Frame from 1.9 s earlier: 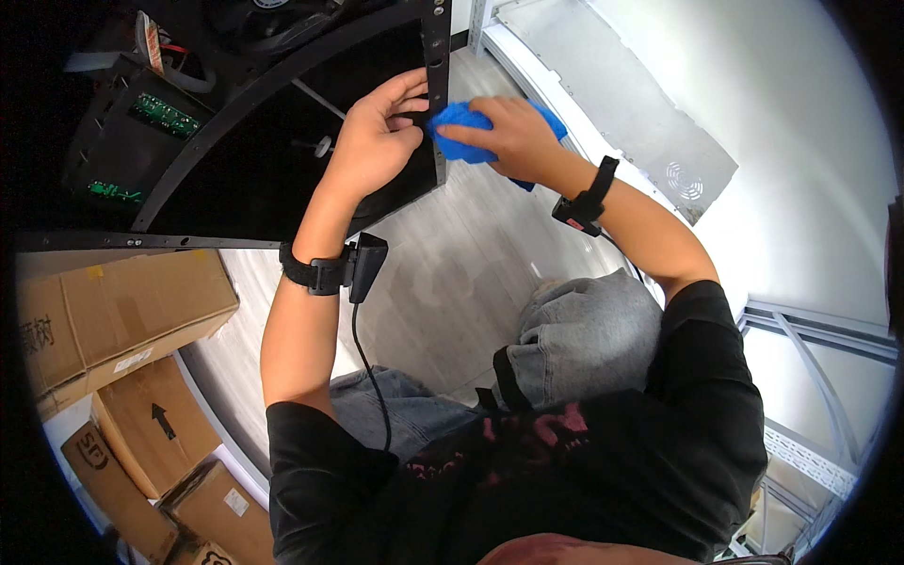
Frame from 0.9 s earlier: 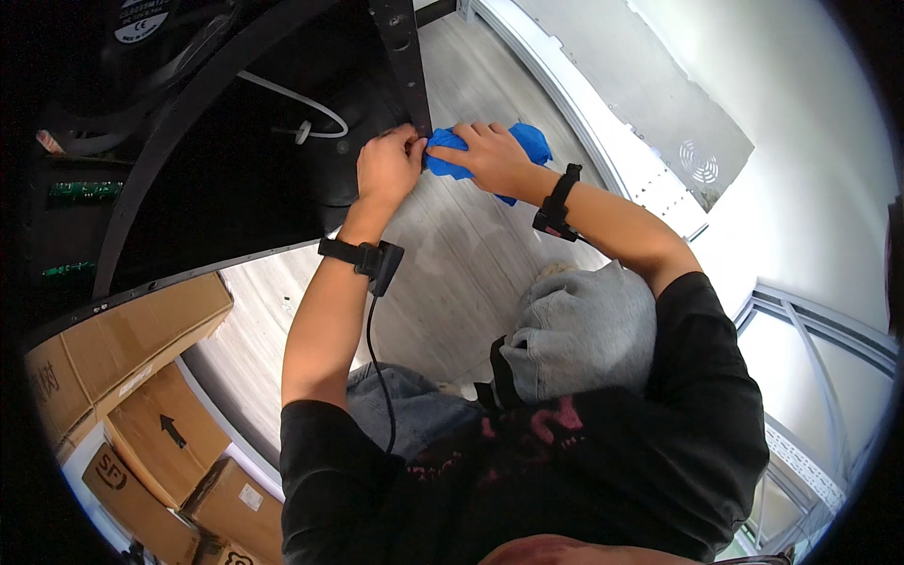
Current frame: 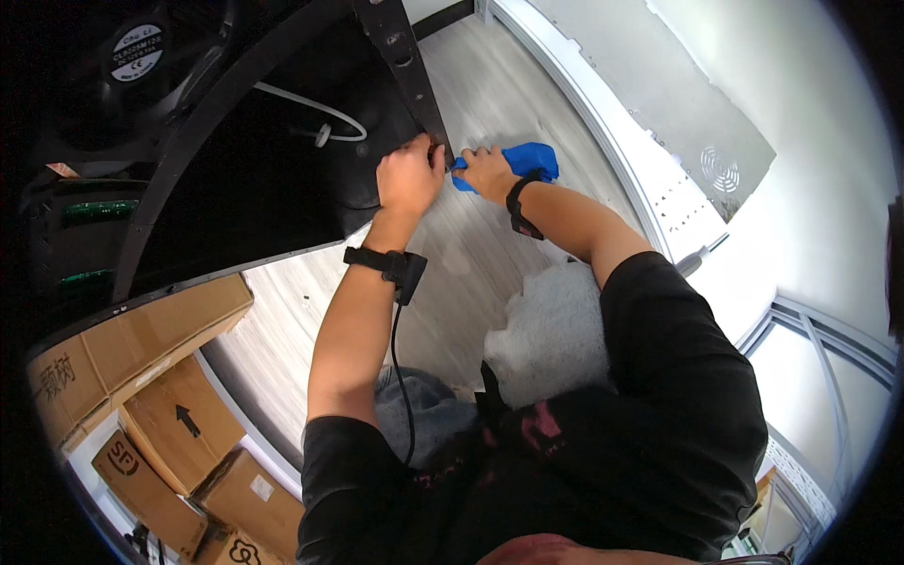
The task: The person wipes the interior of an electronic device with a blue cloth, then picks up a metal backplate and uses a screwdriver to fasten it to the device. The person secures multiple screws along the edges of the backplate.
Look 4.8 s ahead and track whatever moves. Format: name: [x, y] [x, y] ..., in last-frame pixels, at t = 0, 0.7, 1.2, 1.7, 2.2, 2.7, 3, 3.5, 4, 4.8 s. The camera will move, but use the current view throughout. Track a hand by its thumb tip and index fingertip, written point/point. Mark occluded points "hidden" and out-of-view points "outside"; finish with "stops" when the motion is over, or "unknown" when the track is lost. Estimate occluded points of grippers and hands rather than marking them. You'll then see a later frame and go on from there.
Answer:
bright blue cloth: [517, 161] [533, 59] [389, 84] [355, 101] [338, 118] [179, 109] outside [206, 111] [287, 189] [404, 230]
left hand: [443, 146]/[425, 153] [444, 145]/[435, 148] [395, 127]/[401, 119] [222, 122]/[295, 96] [200, 102]/[273, 86] [198, 108]/[255, 64] [203, 103]/[290, 99] [192, 106]/[244, 58] [194, 126]/[297, 85] [393, 247]/[398, 181]
right hand: [476, 178]/[457, 174] [552, 82]/[521, 8] [408, 111]/[287, 56] [394, 145]/[250, 83] [371, 171]/[236, 98] unknown

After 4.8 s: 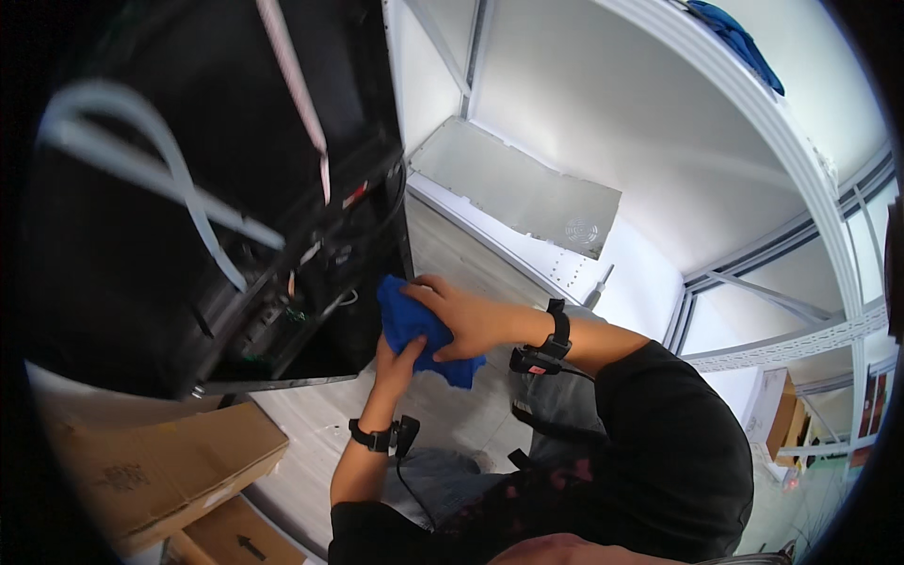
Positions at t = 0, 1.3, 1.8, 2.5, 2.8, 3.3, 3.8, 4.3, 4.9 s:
bright blue cloth: [420, 331] [830, 192] [834, 200] [848, 197] [848, 197] hidden hidden hidden hidden
vented metal backplate: [516, 184] [516, 184] [516, 184] [516, 184] [516, 184] [516, 184] [516, 184] [516, 184] [536, 196]
grey-handled screwdriver: [597, 290] [597, 290] [597, 290] [597, 290] [597, 290] [597, 290] [605, 272] [601, 242] [617, 246]
left hand: [420, 335]/[409, 311] [861, 221]/[839, 189] [842, 222]/[823, 193] [593, 300]/[586, 294] [522, 295]/[522, 291] [539, 279]/[540, 278] [539, 280]/[538, 279] [559, 255]/[557, 257] [569, 243]/[569, 246]
right hand: [438, 354]/[407, 286] [848, 189]/[842, 195] [847, 217]/[858, 206] [610, 304]/[603, 296] [593, 247]/[587, 246] [595, 285]/[605, 296] [595, 279]/[595, 286] [584, 246]/[587, 249] [604, 241]/[599, 243]

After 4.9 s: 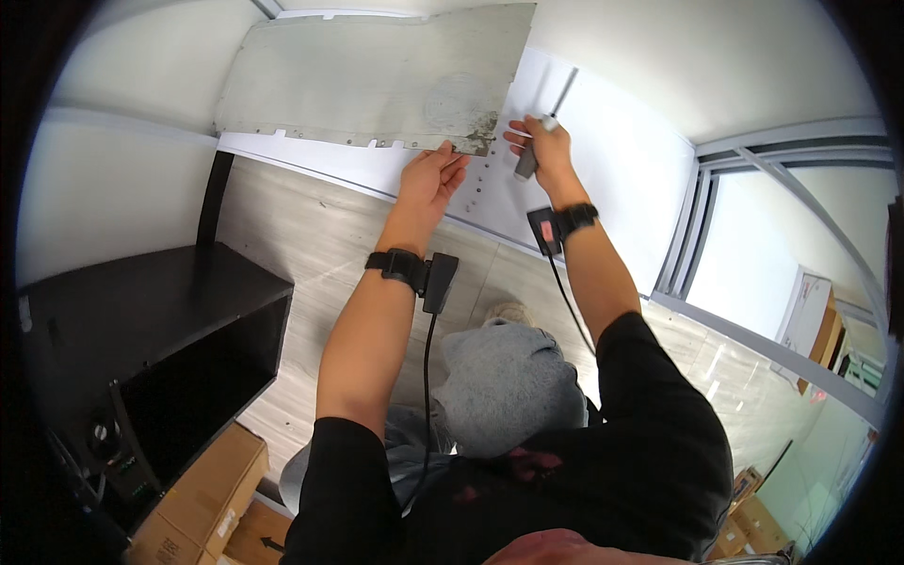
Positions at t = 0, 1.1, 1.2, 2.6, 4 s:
vented metal backplate: [379, 79] [386, 74] [385, 73] [252, 220] [204, 336]
grey-handled screwdriver: [545, 127] [531, 47] [533, 41] hidden [137, 408]
left hand: [446, 144]/[450, 148] [465, 171]/[477, 165] [452, 167]/[464, 160] [158, 415]/[161, 397] [168, 490]/[177, 482]
right hand: [525, 116]/[521, 120] [504, 48]/[514, 55] [504, 42]/[516, 49] unknown

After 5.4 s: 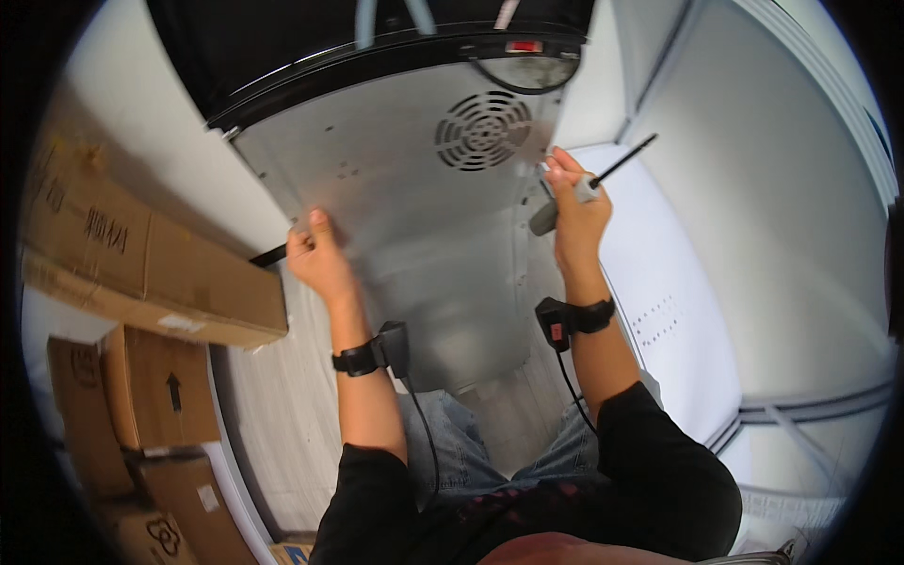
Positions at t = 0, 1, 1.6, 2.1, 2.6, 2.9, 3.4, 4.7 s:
vented metal backplate: [424, 212] [421, 219] [422, 220] [425, 221] [426, 219] [428, 219] [427, 215] [420, 238]
grey-handled screwdriver: [585, 188] [594, 140] [592, 128] [589, 119] [584, 115] [584, 115] [585, 123] [691, 277]
left hand: [315, 209]/[324, 230] [301, 207]/[314, 236] [302, 209]/[316, 232] [303, 208]/[315, 235] [307, 207]/[315, 233] [309, 212]/[301, 227] [324, 213]/[278, 221] [642, 278]/[643, 279]
right hand: [562, 169]/[559, 173] [557, 120]/[553, 110] [553, 108]/[552, 104] [551, 101]/[553, 99] [548, 101]/[551, 97] [544, 98]/[550, 95] [549, 103]/[554, 100] [677, 273]/[676, 278]

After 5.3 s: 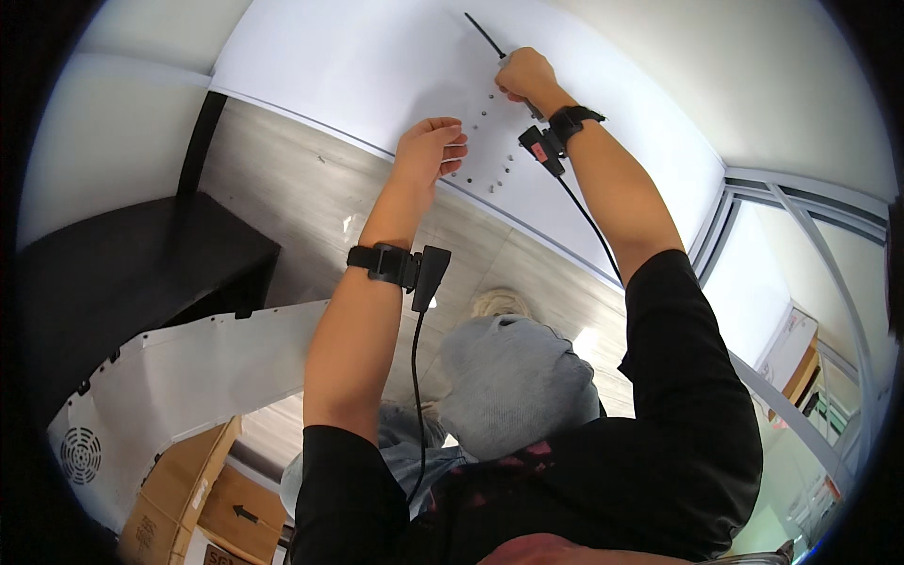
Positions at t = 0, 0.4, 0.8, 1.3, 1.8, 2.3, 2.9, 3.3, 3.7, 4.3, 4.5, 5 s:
vented metal backplate: [191, 374] [191, 374] [191, 374] [191, 374] [167, 364] [176, 368] [178, 371] [175, 374] [171, 379] [165, 428] stops
grey-handled screwdriver: [506, 62] [346, 112] [145, 370] [153, 536] [135, 508] [134, 511] [137, 515] stops
small screw: hidden [325, 170] [178, 397] [154, 505] hidden hidden hidden hidden hidden [124, 518] [124, 520] hidden
left hand: [455, 125]/[457, 124] [300, 172]/[334, 172] [168, 394]/[182, 389] [154, 508]/[158, 504] [175, 441]/[178, 437] [178, 436]/[180, 429] [173, 437]/[177, 434] [171, 438]/[175, 434] [172, 450]/[175, 446] [126, 519]/[130, 521] stops
right hand: [495, 78]/[502, 82] [323, 165]/[336, 156] [171, 407]/[175, 384] unknown

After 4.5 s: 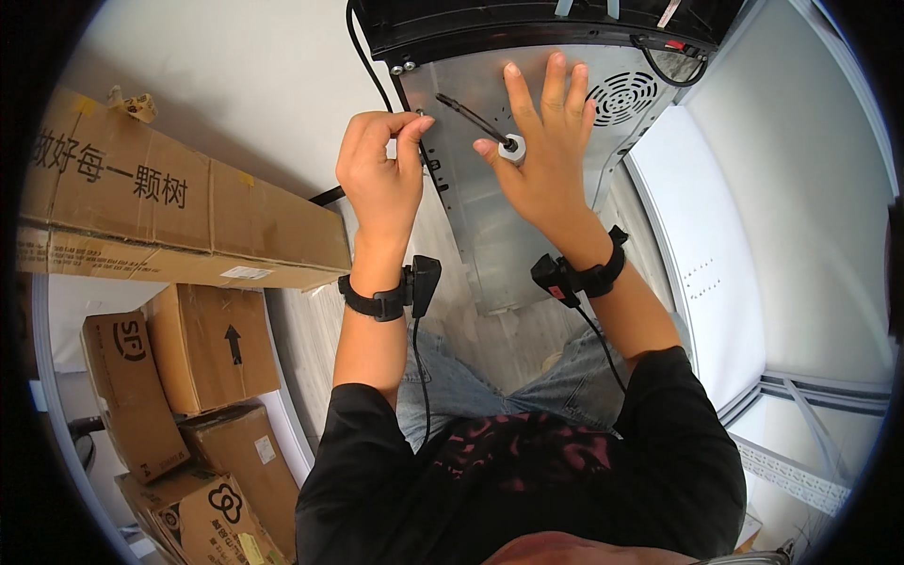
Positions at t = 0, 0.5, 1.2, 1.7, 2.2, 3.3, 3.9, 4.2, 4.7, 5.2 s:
grey-handled screwdriver: [507, 144] [508, 144] [509, 144] [506, 145] [508, 150] [506, 154] [510, 154] [512, 155] [524, 156] [553, 167]
left hand: [423, 114]/[413, 123] [420, 112]/[407, 124] [411, 114]/[393, 120] [419, 110]/[395, 101] [416, 108]/[393, 101] [415, 111]/[393, 105] [414, 121]/[402, 133] [412, 113]/[398, 126] [408, 108]/[392, 113] [411, 118]/[399, 123]

